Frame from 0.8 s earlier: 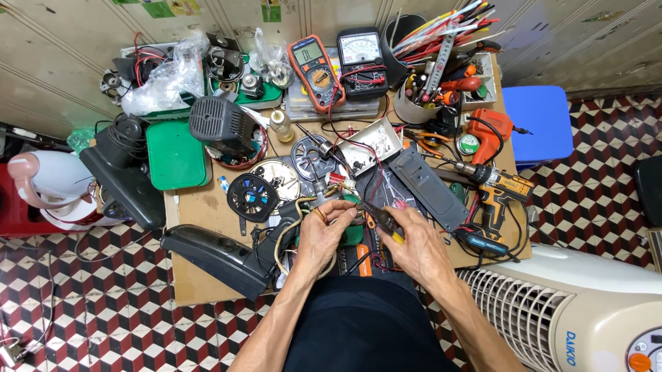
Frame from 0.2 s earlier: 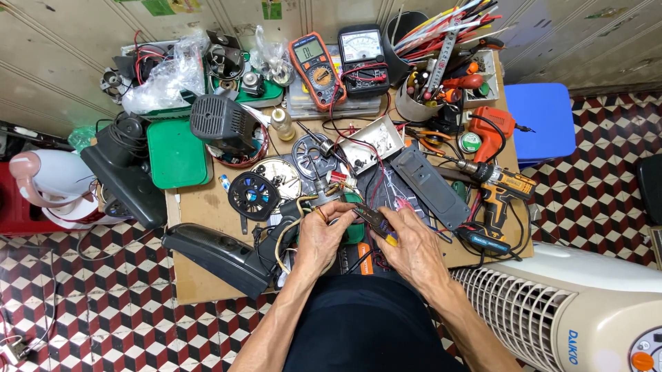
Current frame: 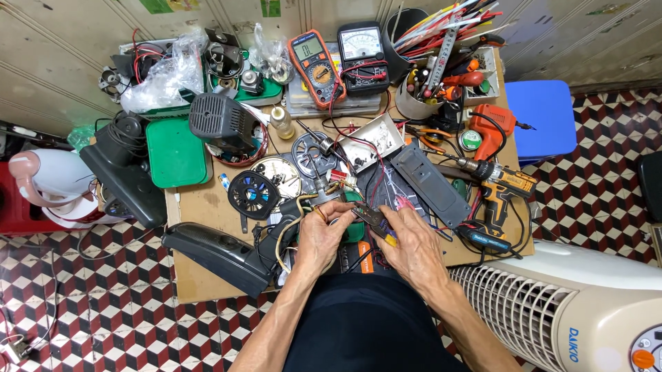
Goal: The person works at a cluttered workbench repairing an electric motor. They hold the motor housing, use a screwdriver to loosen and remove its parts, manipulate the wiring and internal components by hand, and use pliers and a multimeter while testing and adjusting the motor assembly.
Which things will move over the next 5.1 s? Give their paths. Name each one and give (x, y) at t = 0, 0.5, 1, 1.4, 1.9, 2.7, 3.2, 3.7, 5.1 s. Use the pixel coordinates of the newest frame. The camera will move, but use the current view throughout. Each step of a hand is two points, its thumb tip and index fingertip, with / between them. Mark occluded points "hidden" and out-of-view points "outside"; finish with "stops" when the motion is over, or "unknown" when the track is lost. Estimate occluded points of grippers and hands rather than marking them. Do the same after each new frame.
yellow-handled wire stripper pliers: (379, 224) (377, 225) (379, 223) (383, 224) (418, 195) (388, 187) (398, 187) (397, 188) (378, 208)
thin motor lead wires: (346, 209) (346, 209) (347, 207) (350, 206) (354, 199) (361, 204) (357, 204) (353, 197) (349, 194)
left hand: (353, 214)/(355, 209) (352, 214)/(354, 206) (355, 213)/(355, 206) (360, 212)/(360, 206) (368, 207)/(370, 207) (372, 219)/(361, 189) (367, 206)/(341, 168) (360, 202)/(358, 199) (354, 200)/(354, 193)
right hand: (373, 236)/(384, 207) (372, 237)/(383, 207) (380, 237)/(386, 207) (377, 230)/(383, 213) (400, 204)/(404, 208) (369, 202)/(370, 198) (376, 196)/(378, 192) (375, 199)/(375, 192) (367, 218)/(378, 201)

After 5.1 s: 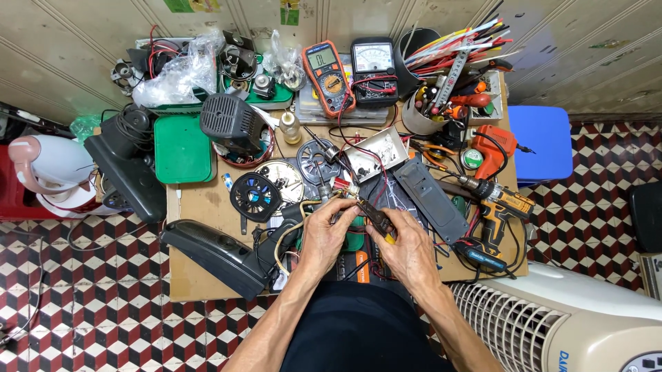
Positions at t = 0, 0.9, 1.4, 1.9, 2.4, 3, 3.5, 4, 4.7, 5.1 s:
yellow-handled wire stripper pliers: (380, 220) (382, 222) (383, 215) (442, 192) (410, 202) (390, 220) (382, 225) stops
right hand: (369, 230)/(380, 213) (372, 228)/(381, 217) (370, 216)/(370, 213) (425, 198)/(424, 198) (382, 212)/(385, 203) (381, 224)/(387, 214) (372, 233)/(385, 215) stops

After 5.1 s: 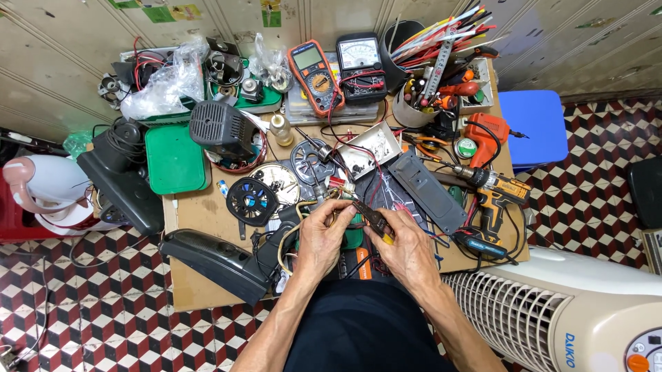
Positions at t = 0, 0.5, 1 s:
right hand: (368, 232)/(376, 212) (370, 230)/(379, 213) (378, 223)/(381, 222)

